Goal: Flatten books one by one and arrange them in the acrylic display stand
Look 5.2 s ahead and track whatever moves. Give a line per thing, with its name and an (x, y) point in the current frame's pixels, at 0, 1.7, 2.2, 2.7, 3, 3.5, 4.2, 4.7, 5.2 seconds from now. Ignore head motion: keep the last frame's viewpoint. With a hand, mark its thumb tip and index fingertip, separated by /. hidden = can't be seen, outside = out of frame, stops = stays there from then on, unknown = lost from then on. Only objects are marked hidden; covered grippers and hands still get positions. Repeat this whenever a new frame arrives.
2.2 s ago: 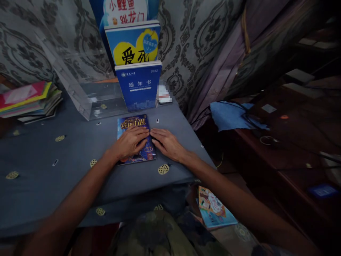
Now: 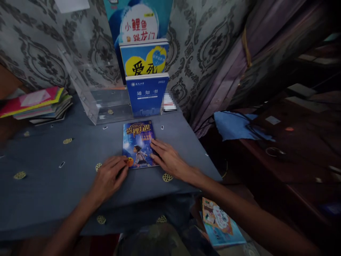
dark blue paperback with gold title: (140, 144) (145, 133) (142, 137) (139, 126) (138, 127) (146, 115) (149, 82) (149, 84) (146, 91)
left hand: (127, 165)/(130, 167) (122, 120)/(129, 131) unknown
right hand: (150, 155)/(147, 144) (164, 127)/(162, 111) (162, 133)/(157, 122) (164, 125)/(157, 112) (164, 121)/(156, 111) (167, 110)/(162, 110) (169, 77)/(168, 79) (167, 78)/(163, 75) unknown

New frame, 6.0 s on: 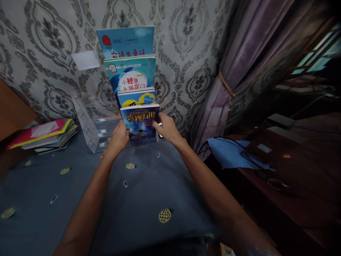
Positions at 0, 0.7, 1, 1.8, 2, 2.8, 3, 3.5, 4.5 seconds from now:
left hand: (128, 130)/(130, 125) (128, 130)/(130, 125) (128, 130)/(130, 125) (127, 132)/(129, 127) (127, 132)/(129, 126) (128, 133)/(130, 126) (128, 133)/(130, 127) (129, 133)/(130, 128) (127, 134)/(127, 132)

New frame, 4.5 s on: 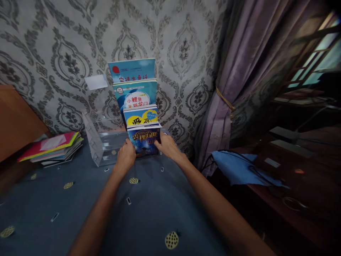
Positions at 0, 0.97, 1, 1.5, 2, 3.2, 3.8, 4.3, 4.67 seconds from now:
left hand: (131, 148)/(131, 145) (132, 147)/(132, 143) (132, 147)/(132, 143) (130, 146)/(132, 143) (129, 142)/(131, 133) (130, 142)/(131, 136) (130, 144)/(131, 140) (131, 146)/(131, 141) (132, 147)/(131, 138)
right hand: (156, 140)/(156, 137) (158, 137)/(156, 136) (158, 137)/(156, 136) (159, 138)/(156, 135) (157, 136)/(157, 124) (156, 138)/(155, 129) (155, 139)/(156, 131) (154, 147)/(156, 133) (153, 150)/(157, 134)

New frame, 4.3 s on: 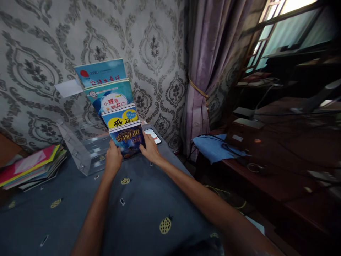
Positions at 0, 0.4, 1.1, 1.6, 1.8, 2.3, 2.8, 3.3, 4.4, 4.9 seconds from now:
left hand: (118, 148)/(117, 143) (119, 150)/(116, 140) (120, 149)/(116, 142) (118, 137)/(108, 126) (117, 137)/(109, 126) (116, 134)/(107, 125) (113, 125)/(103, 116) (113, 126)/(105, 117) (95, 96)/(92, 88) (92, 86)/(89, 78)
right hand: (141, 145)/(140, 131) (140, 148)/(142, 132) (139, 149)/(142, 132) (136, 136)/(142, 120) (135, 135)/(140, 119) (135, 133)/(138, 118) (131, 119)/(134, 108) (131, 119)/(133, 108) (122, 89)/(122, 83) (119, 80)/(118, 76)

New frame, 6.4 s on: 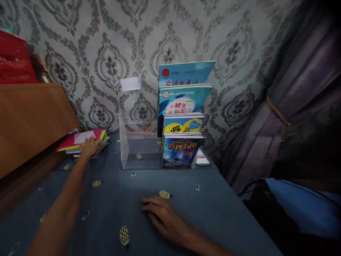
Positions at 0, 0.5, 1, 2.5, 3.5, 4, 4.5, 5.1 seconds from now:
thin pink book: (82, 139) (81, 140) (79, 141) (77, 152) (84, 190) (85, 198) (87, 207) (117, 234)
left hand: (100, 139)/(98, 138) (93, 146)/(90, 144) (90, 146)/(88, 145) (88, 169)/(80, 157) (81, 207)/(85, 193) unknown
right hand: (151, 215)/(142, 209) (151, 217)/(141, 213) (151, 218)/(142, 214) (150, 219)/(141, 214) (150, 220)/(140, 214) (148, 221)/(140, 216) (148, 217)/(142, 213) (159, 206)/(151, 193)

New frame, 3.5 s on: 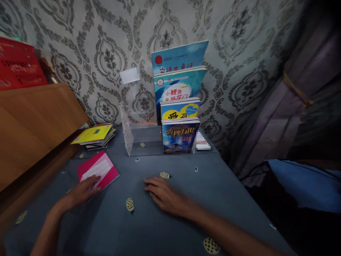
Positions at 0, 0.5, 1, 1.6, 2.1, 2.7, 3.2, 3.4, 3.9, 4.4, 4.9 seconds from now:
thin pink book: (97, 174) (99, 180) (101, 186) (125, 205) (156, 206) (179, 199) stops
right hand: (151, 195)/(143, 190) (150, 195)/(144, 192) (150, 193)/(146, 190) (160, 184)/(153, 174) (169, 176)/(164, 168) (176, 174)/(171, 166) (174, 174)/(168, 166) (174, 175)/(168, 166) (174, 175)/(170, 164) stops

